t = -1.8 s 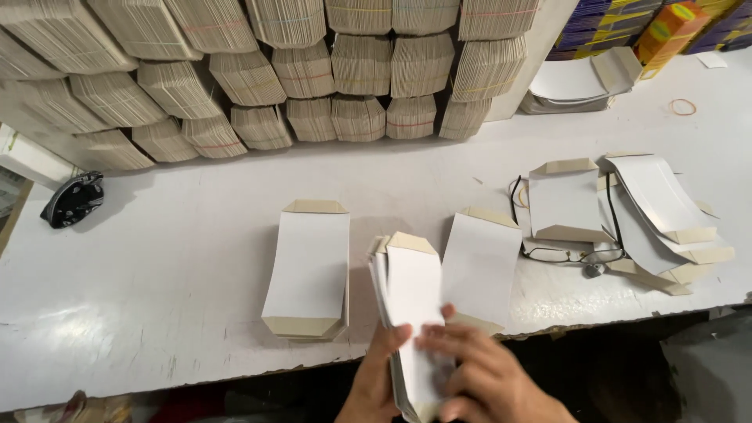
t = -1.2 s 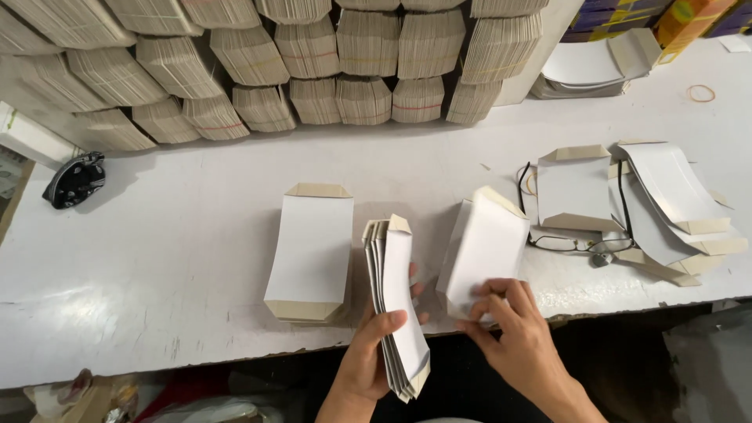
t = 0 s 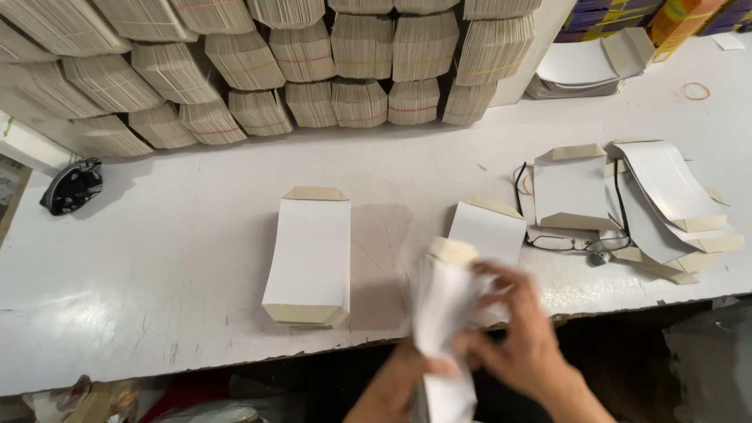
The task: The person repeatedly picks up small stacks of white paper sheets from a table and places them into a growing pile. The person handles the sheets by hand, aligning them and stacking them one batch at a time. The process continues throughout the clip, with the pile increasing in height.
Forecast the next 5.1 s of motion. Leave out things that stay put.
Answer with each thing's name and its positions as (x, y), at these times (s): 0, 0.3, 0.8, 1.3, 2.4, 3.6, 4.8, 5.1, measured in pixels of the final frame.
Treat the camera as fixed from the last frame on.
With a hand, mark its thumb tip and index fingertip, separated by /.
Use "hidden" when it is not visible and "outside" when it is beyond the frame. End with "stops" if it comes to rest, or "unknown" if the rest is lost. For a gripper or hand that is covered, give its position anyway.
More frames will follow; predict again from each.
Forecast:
bunch of white folded-end sheets: (443, 329) (421, 326) (415, 316) (404, 316) (462, 337) (464, 332) (457, 338) (462, 340)
left hand: (440, 360)/(454, 314) (438, 363)/(435, 297) (410, 329)/(433, 293) (411, 325)/(407, 276) (453, 368)/(486, 344) (464, 370)/(469, 315) (452, 377)/(479, 338) (460, 376)/(482, 346)
right hand: (462, 339)/(486, 298) (475, 323)/(481, 285) (455, 374)/(474, 347) (462, 328)/(469, 301) (476, 285)/(479, 259) (498, 280)/(521, 258) (478, 306)/(490, 264) (500, 278)/(495, 269)

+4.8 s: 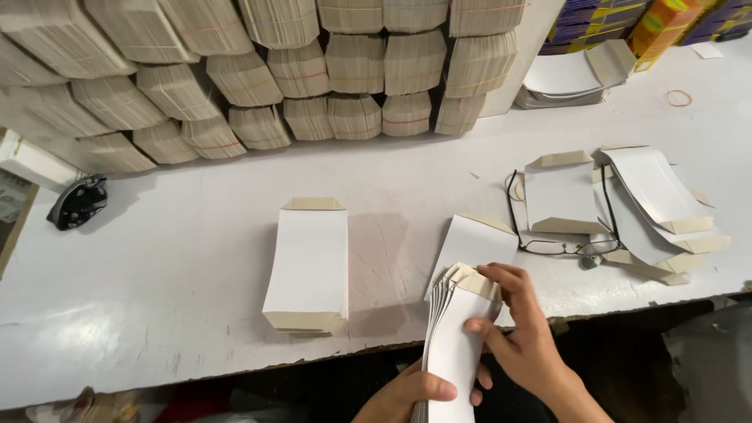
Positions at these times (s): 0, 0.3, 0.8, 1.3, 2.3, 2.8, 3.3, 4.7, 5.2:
bunch of white folded-end sheets: (454, 347) (460, 349) (395, 319) (470, 353) (474, 356) (381, 317) (470, 351) (467, 277) (466, 284)
white sheet with folded ends: (474, 253) (474, 253) (474, 269) hidden hidden hidden hidden hidden hidden
left hand: (448, 385)/(477, 347) (456, 385)/(480, 356) (403, 318)/(399, 284) (464, 389)/(473, 329) (474, 399)/(473, 324) (394, 324)/(375, 273) (459, 383)/(479, 351) (431, 314)/(387, 264) (419, 303)/(407, 281)
right hand: (474, 315)/(485, 273) (496, 287)/(491, 278) (451, 336)/(463, 317) (483, 299)/(507, 266) (487, 307)/(519, 271) (444, 345)/(458, 329) (491, 300)/(524, 254) (501, 296)/(527, 247) (503, 296)/(517, 261)

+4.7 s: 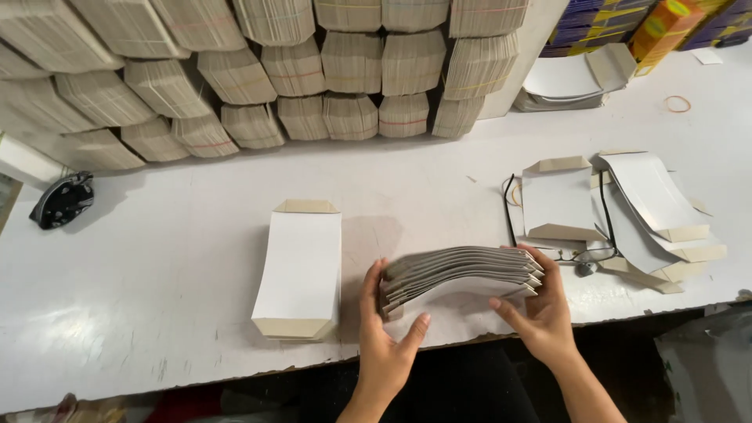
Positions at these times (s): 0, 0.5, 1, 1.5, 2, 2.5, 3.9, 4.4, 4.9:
bunch of white folded-end sheets: (462, 276) (461, 284) (468, 293) (471, 301) (353, 264) hidden hidden hidden hidden
thick stack of white folded-end sheets: (300, 268) (300, 268) (300, 268) (300, 268) (300, 268) (300, 268) (385, 293) stops
left hand: (425, 314)/(381, 262) (413, 302)/(401, 280) (438, 317)/(416, 299) (434, 318)/(417, 318) (375, 351)/(334, 298) (301, 371)/(245, 347) (361, 327)/(320, 260) (352, 326)/(297, 238) (361, 321)/(317, 246)
right hand: (496, 296)/(522, 247) (497, 296)/(512, 261) (495, 305)/(548, 251) (512, 293)/(525, 247) (367, 217)/(373, 171) (302, 230)/(288, 185) (412, 321)/(426, 210) (417, 329)/(413, 211) (465, 320)/(441, 219)

